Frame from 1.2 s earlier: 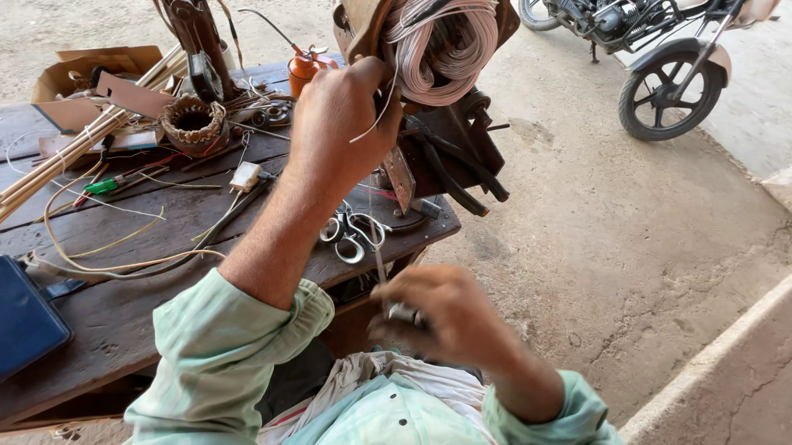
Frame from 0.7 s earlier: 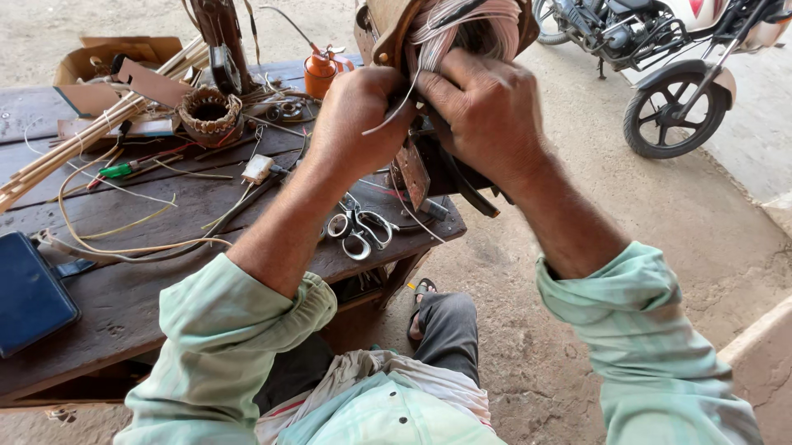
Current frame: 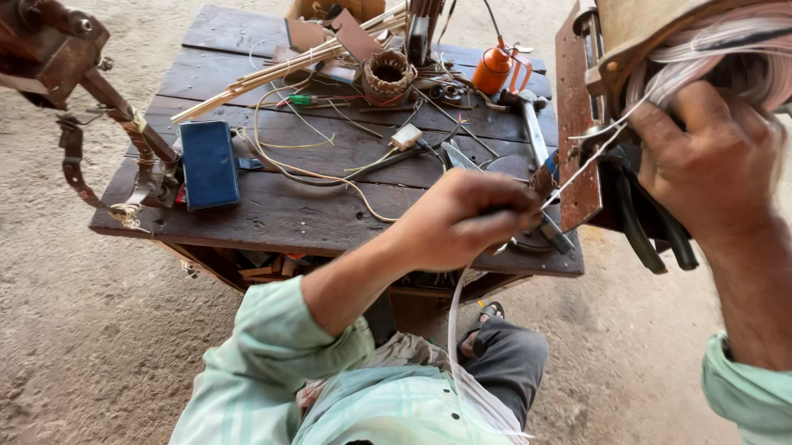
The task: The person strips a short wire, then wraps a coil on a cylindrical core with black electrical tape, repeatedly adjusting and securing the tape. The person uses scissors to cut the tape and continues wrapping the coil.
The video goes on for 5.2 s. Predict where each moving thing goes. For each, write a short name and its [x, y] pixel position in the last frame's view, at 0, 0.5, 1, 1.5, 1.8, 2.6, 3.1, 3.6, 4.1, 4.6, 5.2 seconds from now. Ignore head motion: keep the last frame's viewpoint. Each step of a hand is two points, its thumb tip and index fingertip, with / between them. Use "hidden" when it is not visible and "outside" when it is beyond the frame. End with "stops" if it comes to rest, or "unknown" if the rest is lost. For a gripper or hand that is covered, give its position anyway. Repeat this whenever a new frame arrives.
white lead wire: [480, 252] [564, 149] [491, 206] [474, 234] [535, 173] [533, 184] [531, 196] [515, 180] [507, 188] stops
black-handled pliers: [643, 210] [643, 210] [643, 210] [643, 210] [643, 210] [643, 210] [643, 210] [656, 208] [641, 240] [559, 292] [498, 226]
left hand: [526, 227]/[534, 224] [586, 165]/[587, 156] [574, 154]/[579, 157] [439, 273]/[450, 268] [522, 212]/[514, 181] [676, 108]/[672, 78] [496, 85]/[495, 95] [494, 204]/[498, 188] [479, 209]/[483, 195] [483, 201]/[486, 193] [470, 211]/[473, 199]
right hand: [660, 118]/[639, 109] [629, 129]/[624, 118] [618, 128]/[610, 114] [607, 133]/[606, 122] [638, 134]/[632, 117] [639, 118]/[642, 114] [636, 137]/[637, 123] [599, 243]/[643, 229] [616, 282]/[642, 289] [520, 315]/[515, 317] [479, 261]/[487, 235]

